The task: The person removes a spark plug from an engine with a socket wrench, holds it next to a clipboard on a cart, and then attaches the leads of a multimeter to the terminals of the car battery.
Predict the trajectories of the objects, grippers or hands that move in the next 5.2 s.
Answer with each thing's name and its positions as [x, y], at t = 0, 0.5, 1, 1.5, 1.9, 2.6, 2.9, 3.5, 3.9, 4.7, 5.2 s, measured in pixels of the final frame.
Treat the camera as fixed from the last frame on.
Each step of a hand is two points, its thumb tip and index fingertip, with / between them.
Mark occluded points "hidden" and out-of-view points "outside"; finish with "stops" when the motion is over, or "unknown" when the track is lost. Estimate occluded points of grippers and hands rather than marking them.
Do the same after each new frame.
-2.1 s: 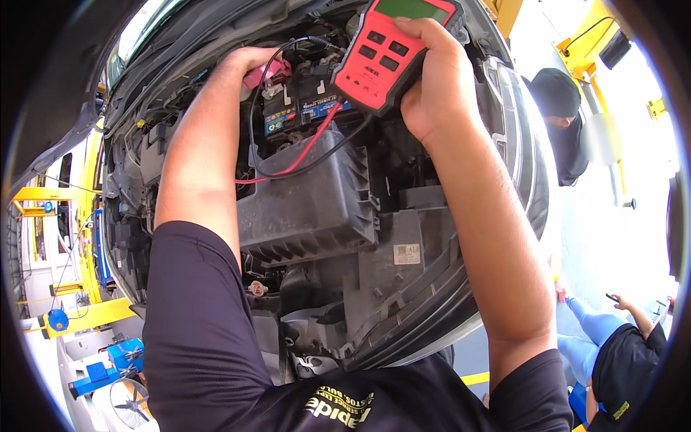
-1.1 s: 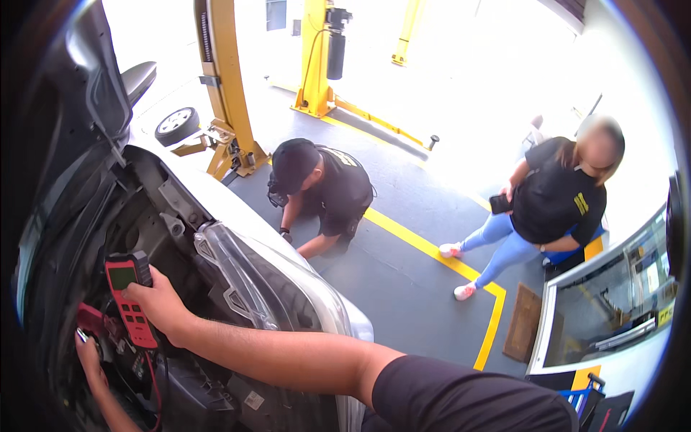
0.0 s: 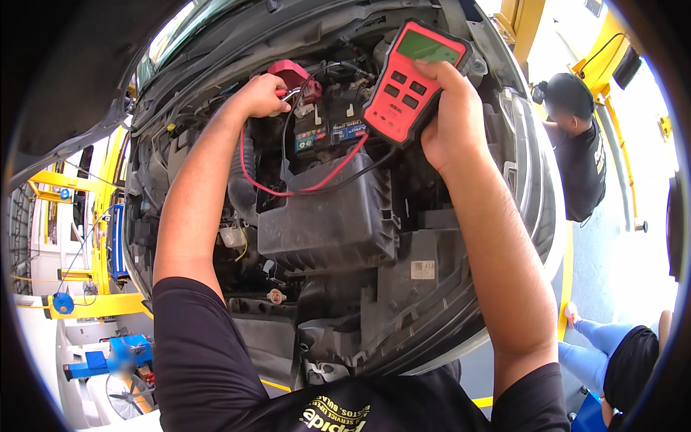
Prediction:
red battery tester: [415, 82] [410, 83] [408, 84] [425, 78] [423, 73] [423, 62] [406, 62] [382, 69] [381, 71] [384, 68] [377, 66]
red test lead clamp: [285, 94] [278, 110] [278, 113] [279, 118] [283, 117] [273, 123] stops
left hand: [283, 111]/[284, 93] [274, 115]/[278, 106] [274, 122]/[276, 115] [286, 123]/[283, 116] [289, 124]/[284, 115] [254, 144]/[244, 108] outside outside outside unknown
right hand: [421, 63]/[422, 59] [416, 64]/[417, 59] [416, 63]/[417, 59] [434, 57]/[432, 58] [434, 56]/[437, 55] [394, 75]/[425, 49] [380, 79]/[413, 41] [362, 92]/[397, 38] [363, 89]/[393, 37] [363, 87]/[385, 44] [364, 76]/[385, 38]

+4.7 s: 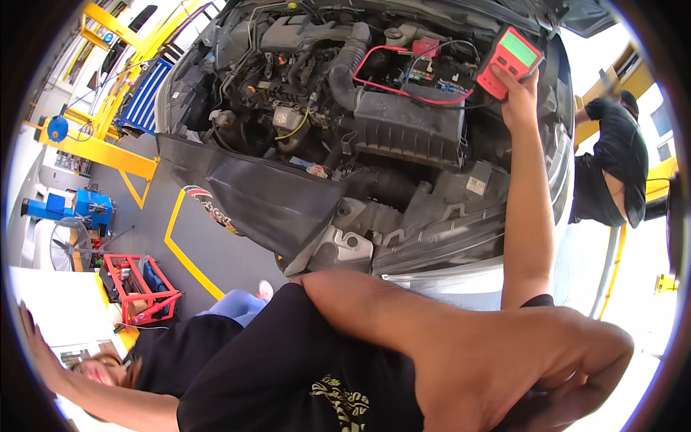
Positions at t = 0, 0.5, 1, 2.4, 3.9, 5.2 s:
left hand: outside/[557, 394] outside/[557, 383] outside/[494, 407] [314, 197]/[305, 187] stops

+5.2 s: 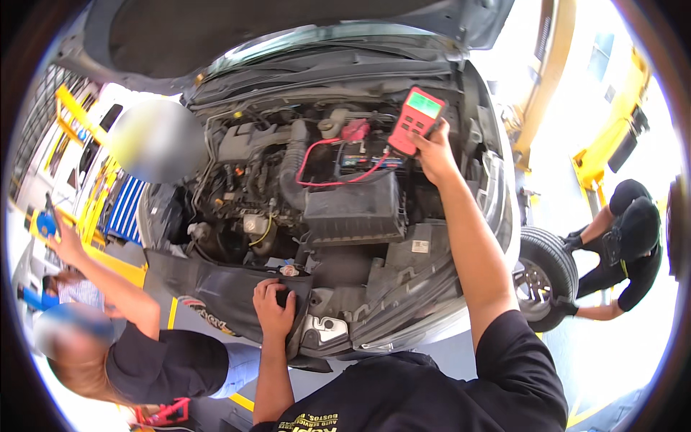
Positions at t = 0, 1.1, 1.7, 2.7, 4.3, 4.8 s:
left hand: [293, 294]/[283, 290] [301, 288]/[290, 285] [293, 293]/[283, 288] [298, 290]/[287, 287] [278, 273]/[272, 273] [279, 271]/[273, 272]
right hand: [408, 133]/[429, 116] [419, 124]/[423, 108] [409, 126]/[415, 114] [419, 130]/[423, 117] [410, 135]/[417, 118] [412, 134]/[419, 119]

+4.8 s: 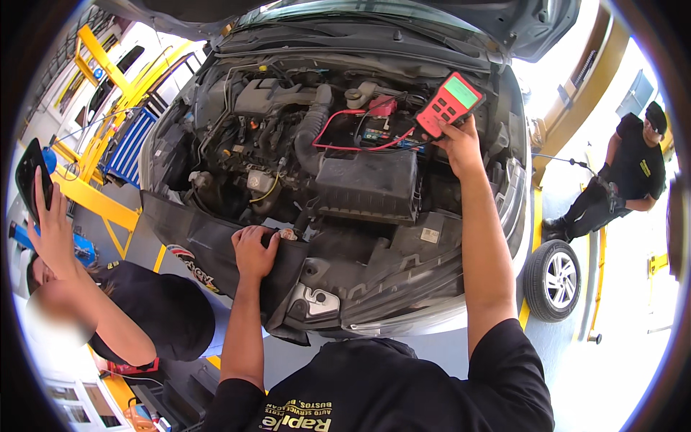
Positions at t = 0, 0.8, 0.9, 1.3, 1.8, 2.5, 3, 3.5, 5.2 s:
red battery tester: [448, 105] [449, 107] [446, 105] [448, 106] [448, 106] [468, 113] [484, 115] [490, 116] hidden
red test lead clamp: [354, 112] [354, 112] [354, 112] [354, 112] [354, 112] [360, 109] [406, 78] [432, 90] hidden
left hand: [276, 234]/[269, 234] [267, 228]/[264, 230] [267, 229]/[264, 231] [268, 230]/[265, 231] [271, 230]/[264, 230] [366, 124]/[361, 116] [413, 87]/[406, 79] [431, 103]/[426, 90] unknown
right hand: [439, 120]/[449, 107] [439, 121]/[448, 108] [438, 120]/[448, 106] [438, 122]/[447, 107] [438, 118]/[448, 108] [460, 121]/[469, 118] [476, 118]/[485, 118] [480, 118]/[491, 119] unknown

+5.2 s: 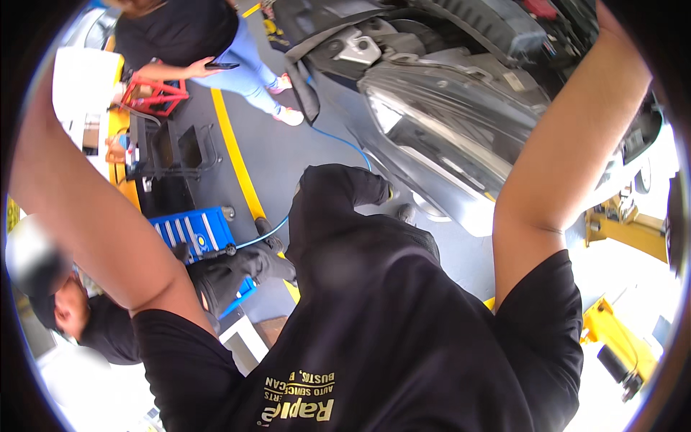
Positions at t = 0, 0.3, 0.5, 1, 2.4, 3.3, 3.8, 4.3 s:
red battery tester: hidden hidden [508, 82] [268, 205] [213, 192] [183, 173] [165, 177] [151, 59]
red test lead clamp: hidden [102, 254] [200, 235] [243, 221] [198, 196] [175, 181] [174, 224] [153, 170]

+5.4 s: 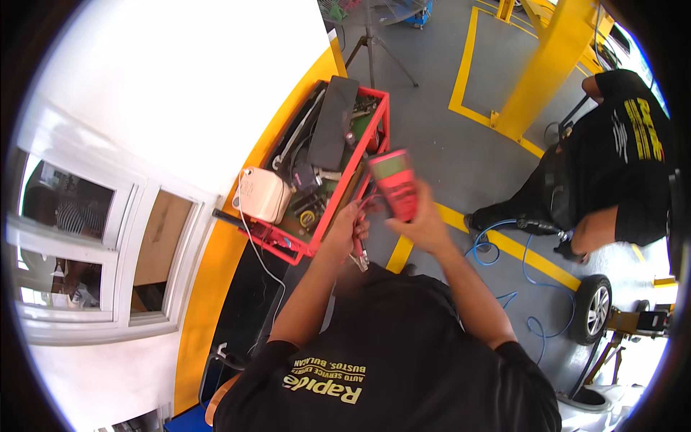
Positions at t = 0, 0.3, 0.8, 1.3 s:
red battery tester: [395, 185] [309, 141] [291, 128] [290, 128]
red test lead clamp: [358, 252] [323, 213] [278, 163] [278, 163]
left hand: [353, 202]/[365, 206] [311, 131]/[305, 131] [290, 125]/[277, 117] [308, 189]/[286, 183]
right hand: [390, 222]/[415, 177] [366, 168]/[371, 141] [473, 323]/[470, 323] [486, 242]/[487, 244]

